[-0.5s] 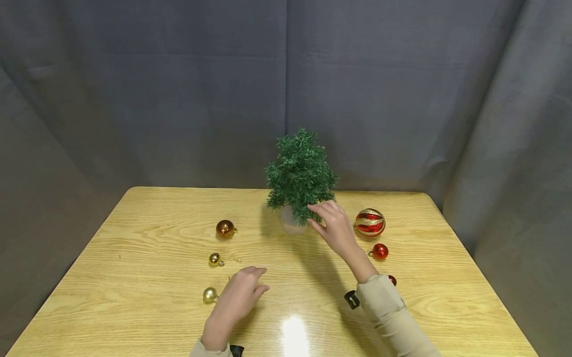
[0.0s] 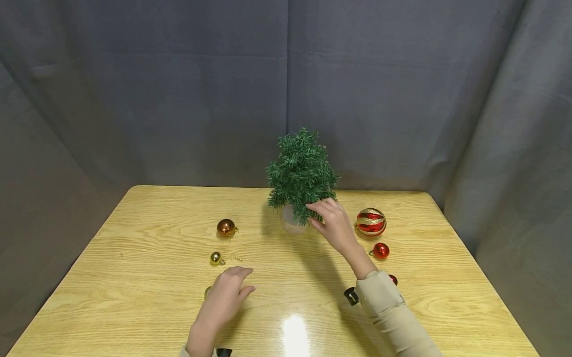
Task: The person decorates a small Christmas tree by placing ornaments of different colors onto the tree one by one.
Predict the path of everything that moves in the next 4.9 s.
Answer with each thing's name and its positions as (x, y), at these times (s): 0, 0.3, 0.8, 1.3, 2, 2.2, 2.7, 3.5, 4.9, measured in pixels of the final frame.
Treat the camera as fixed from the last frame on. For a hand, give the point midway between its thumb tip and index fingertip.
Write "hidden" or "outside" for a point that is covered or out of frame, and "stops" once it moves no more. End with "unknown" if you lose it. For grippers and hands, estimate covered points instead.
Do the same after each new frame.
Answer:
small pale gold ball ornament: (208, 292) (208, 292) (208, 292) (208, 292) (212, 295) (212, 296) (221, 281) (240, 262) (274, 238)
left hand: (256, 275) (242, 275) (222, 278) (220, 282) (221, 287) (220, 287) (229, 274) (247, 258) (279, 234)

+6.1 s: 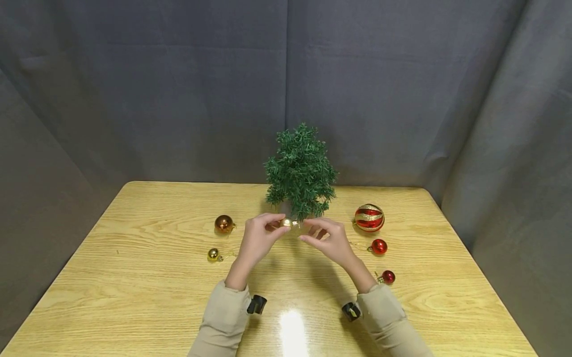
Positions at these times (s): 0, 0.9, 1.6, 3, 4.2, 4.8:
small pale gold ball ornament: (286, 224) (288, 223) (284, 226) (312, 226) (303, 227) (304, 224)
left hand: (290, 220) (291, 218) (288, 222) (296, 223) (304, 208) (304, 204)
right hand: (303, 228) (301, 227) (313, 219) (307, 211) (308, 209) (309, 203)

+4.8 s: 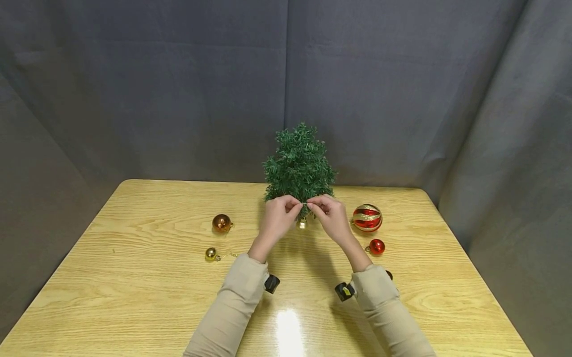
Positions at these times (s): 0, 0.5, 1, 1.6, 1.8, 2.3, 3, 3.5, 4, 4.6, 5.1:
left hand: (303, 204) (299, 203) (299, 209) (297, 212) (296, 213) (289, 217) (274, 223) (260, 226) (235, 229) (216, 233) (214, 238)
right hand: (308, 202) (306, 203) (308, 205) (309, 196) (304, 194) (294, 193) stops

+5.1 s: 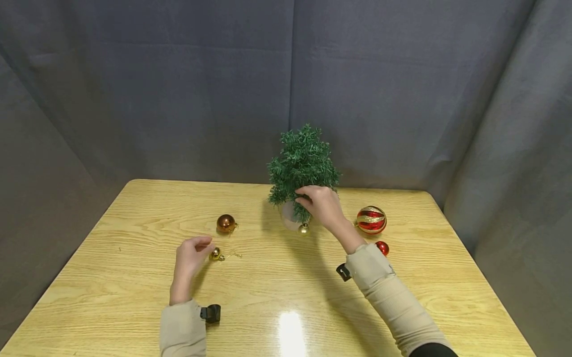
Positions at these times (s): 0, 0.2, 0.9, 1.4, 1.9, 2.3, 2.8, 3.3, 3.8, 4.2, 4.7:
small shiny gold ball ornament: (215, 254) (215, 254) (216, 254) (221, 247) (229, 241) (238, 236) (248, 225) (259, 217) (270, 211) (276, 208) (281, 205)
left hand: (218, 238) (218, 241) (221, 246) (225, 240) (233, 234) (242, 229) (251, 221) (261, 214) (272, 208) (277, 203) (281, 201)
right hand: (296, 195) (296, 196) (296, 196) (296, 195) (296, 195) (296, 195) (296, 195) (296, 196) (296, 199) (293, 204) (291, 210)

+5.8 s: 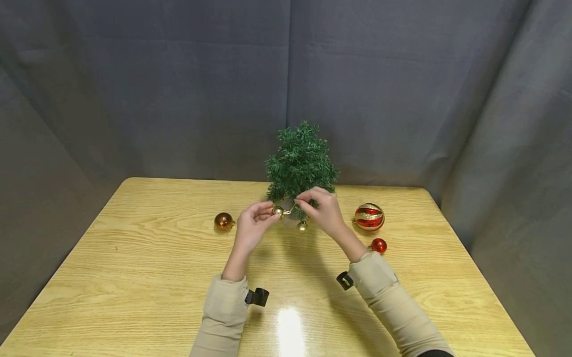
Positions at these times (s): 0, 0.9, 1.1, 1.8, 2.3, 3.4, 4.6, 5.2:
small shiny gold ball ornament: (278, 212) (289, 214) (289, 213) (291, 215) (291, 212) stops
left hand: (278, 207) (289, 212) (289, 212) (294, 204) (294, 201) (291, 192) (290, 199) (283, 203)
right hand: (298, 199) (295, 193) (294, 193) (294, 194) (296, 192) (299, 189) (300, 189) (304, 172)

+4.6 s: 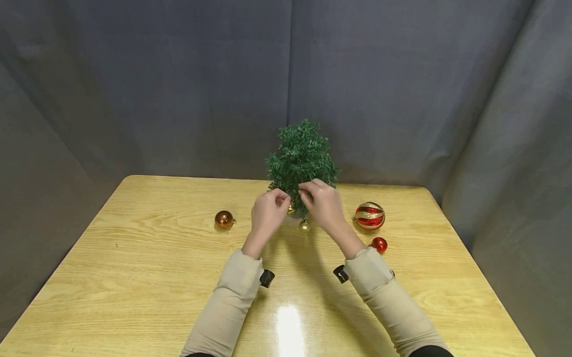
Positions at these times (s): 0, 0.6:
right hand: (300, 187) (305, 170)

